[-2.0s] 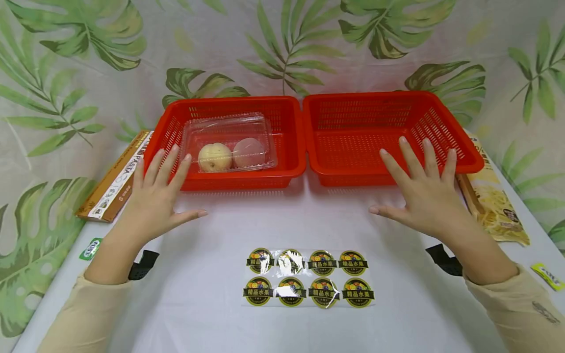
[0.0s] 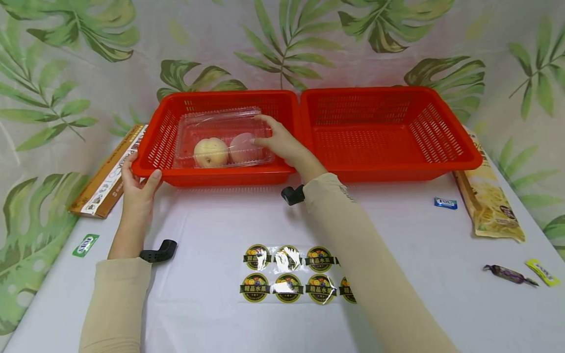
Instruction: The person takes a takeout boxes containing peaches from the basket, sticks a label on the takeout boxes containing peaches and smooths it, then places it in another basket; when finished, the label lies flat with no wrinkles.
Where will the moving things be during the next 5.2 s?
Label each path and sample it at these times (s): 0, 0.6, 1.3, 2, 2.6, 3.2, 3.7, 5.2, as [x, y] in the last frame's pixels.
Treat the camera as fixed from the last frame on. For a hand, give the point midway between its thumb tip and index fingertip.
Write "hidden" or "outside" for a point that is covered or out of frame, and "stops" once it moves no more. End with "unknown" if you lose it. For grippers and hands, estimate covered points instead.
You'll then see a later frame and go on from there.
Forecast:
clear plastic takeout box with two peaches: [224, 137] [222, 139] [240, 112] [314, 211] [312, 219] [309, 212] stops
clear backing sheet of round fruit labels: [303, 274] [303, 274] [303, 274] [303, 274] [303, 274] [303, 274] [303, 274] [318, 286]
round black and gold fruit label: [257, 257] [257, 257] [257, 257] [257, 257] [257, 257] [257, 257] [257, 257] [270, 271]
left hand: [155, 160] [154, 160] [154, 160] [153, 159] [154, 159] [156, 159] [154, 156] [268, 281]
right hand: [257, 128] [258, 131] [301, 110] [380, 203] [369, 212] [363, 208] [361, 205] [316, 285]

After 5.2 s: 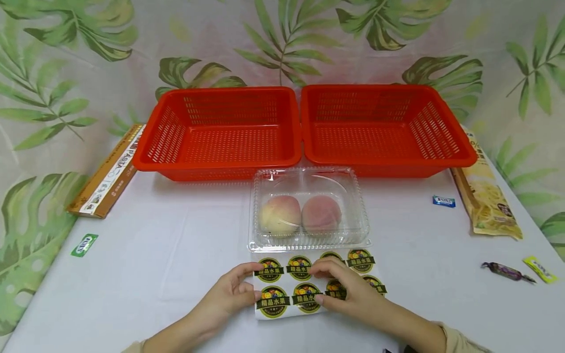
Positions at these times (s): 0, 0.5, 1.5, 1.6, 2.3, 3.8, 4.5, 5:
clear backing sheet of round fruit labels: [317, 284] [329, 307] [332, 307] [332, 306] [332, 304] [329, 298] [331, 308] [331, 308]
round black and gold fruit label: [269, 270] [284, 285] [290, 288] [290, 287] [288, 285] [296, 276] [306, 263] [305, 218]
left hand: [267, 279] [284, 297] [291, 295] [290, 293] [288, 289] [282, 282] [284, 280] [300, 215]
right hand: [315, 283] [305, 281] [304, 278] [303, 277] [302, 276] [309, 269] [319, 255] [317, 214]

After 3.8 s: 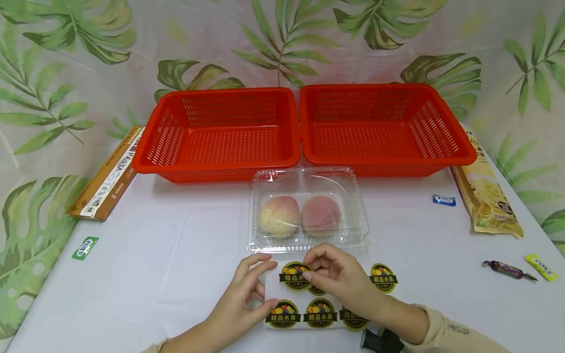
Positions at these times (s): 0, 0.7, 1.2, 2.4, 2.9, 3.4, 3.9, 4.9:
clear plastic takeout box with two peaches: [308, 210] [308, 210] [308, 210] [308, 210] [308, 210] [308, 210] [308, 210] [327, 214]
round black and gold fruit label: [296, 277] [306, 264] [304, 218] [303, 198] [303, 198] [303, 198] [303, 198] [321, 203]
left hand: [282, 283] [284, 281] [298, 216] [300, 192] [300, 195] [294, 195] [267, 206] [270, 219]
right hand: [309, 269] [318, 256] [316, 214] [312, 193] [312, 194] [319, 191] [412, 144] [458, 152]

